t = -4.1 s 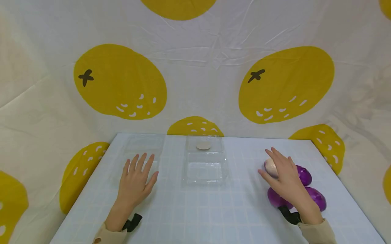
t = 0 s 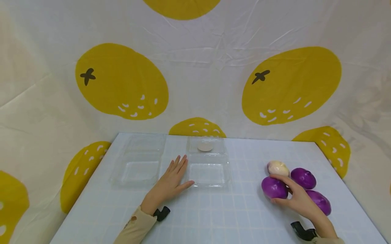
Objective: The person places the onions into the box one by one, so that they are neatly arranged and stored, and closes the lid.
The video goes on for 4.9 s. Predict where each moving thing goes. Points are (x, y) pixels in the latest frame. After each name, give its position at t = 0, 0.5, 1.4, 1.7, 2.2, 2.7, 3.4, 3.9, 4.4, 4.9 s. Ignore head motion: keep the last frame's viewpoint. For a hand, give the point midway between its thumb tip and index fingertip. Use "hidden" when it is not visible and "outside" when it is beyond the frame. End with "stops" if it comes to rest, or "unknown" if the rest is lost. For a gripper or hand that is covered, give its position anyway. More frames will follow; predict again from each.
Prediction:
purple onion: (274, 188) (269, 178) (252, 159) (246, 154) (233, 150) (218, 154) (206, 161) (203, 165) (200, 167) (198, 168)
right hand: (272, 189) (267, 177) (251, 159) (245, 154) (232, 150) (217, 154) (205, 161) (202, 165) (200, 168) (198, 170)

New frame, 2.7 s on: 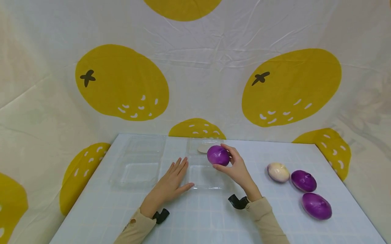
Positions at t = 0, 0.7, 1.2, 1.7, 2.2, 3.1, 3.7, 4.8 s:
purple onion: (218, 156) (206, 163) (203, 167) (200, 168) stops
right hand: (217, 156) (205, 163) (201, 167) (200, 170) (198, 171) (199, 171) (204, 166) (252, 150)

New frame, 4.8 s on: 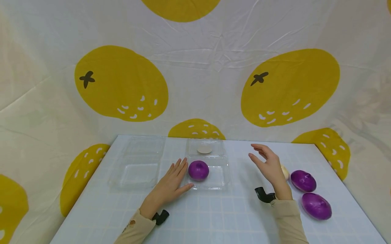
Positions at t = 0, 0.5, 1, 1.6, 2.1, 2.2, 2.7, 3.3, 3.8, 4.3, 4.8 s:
white onion: (285, 173) (285, 173) (285, 173) (285, 173) (276, 171) (276, 171) (276, 170) (276, 164) (272, 156) (262, 152) (251, 150)
right hand: (251, 151) (271, 152) (281, 161) (279, 169) (277, 169) (277, 170) (277, 169) (277, 163) (273, 155) (262, 154) (252, 153)

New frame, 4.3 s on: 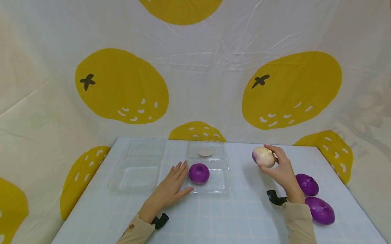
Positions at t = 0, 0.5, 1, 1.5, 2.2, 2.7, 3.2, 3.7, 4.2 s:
white onion: (263, 157) (252, 155) (241, 157) (228, 164) (222, 173) (220, 176) (218, 178) stops
right hand: (263, 157) (253, 156) (241, 158) (228, 165) (221, 174) (218, 177) stops

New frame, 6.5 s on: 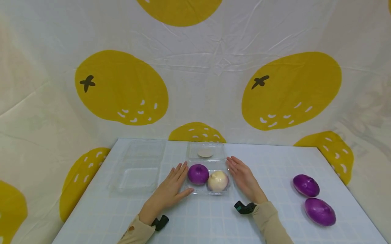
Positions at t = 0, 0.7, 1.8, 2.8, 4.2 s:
right hand: (233, 161) (227, 166) (227, 165) (227, 164) (229, 171)

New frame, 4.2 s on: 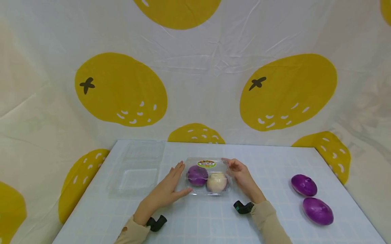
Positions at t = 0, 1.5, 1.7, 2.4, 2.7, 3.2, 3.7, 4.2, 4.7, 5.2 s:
left hand: (186, 178) (181, 188) (182, 191) (184, 195) stops
right hand: (228, 171) (232, 184) (231, 186) (227, 195) stops

